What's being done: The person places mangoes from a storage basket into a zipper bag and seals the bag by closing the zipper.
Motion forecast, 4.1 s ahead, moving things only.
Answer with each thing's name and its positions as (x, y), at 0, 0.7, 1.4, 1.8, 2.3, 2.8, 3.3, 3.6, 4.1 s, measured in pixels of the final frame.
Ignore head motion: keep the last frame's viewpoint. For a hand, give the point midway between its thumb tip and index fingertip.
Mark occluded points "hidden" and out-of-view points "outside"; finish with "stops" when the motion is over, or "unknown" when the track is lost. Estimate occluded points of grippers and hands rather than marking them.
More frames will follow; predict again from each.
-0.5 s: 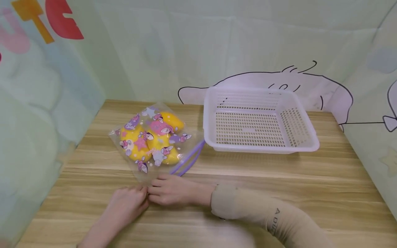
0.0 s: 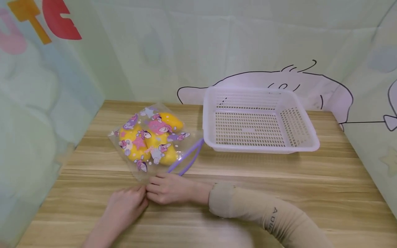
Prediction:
left hand: (137, 196) (133, 200) (131, 199) (127, 202) (128, 201) (133, 197) (130, 197) (128, 196) (125, 198)
right hand: (142, 191) (139, 191) (147, 185) (152, 182) (161, 177) (160, 176) (161, 175) (166, 172) (176, 167)

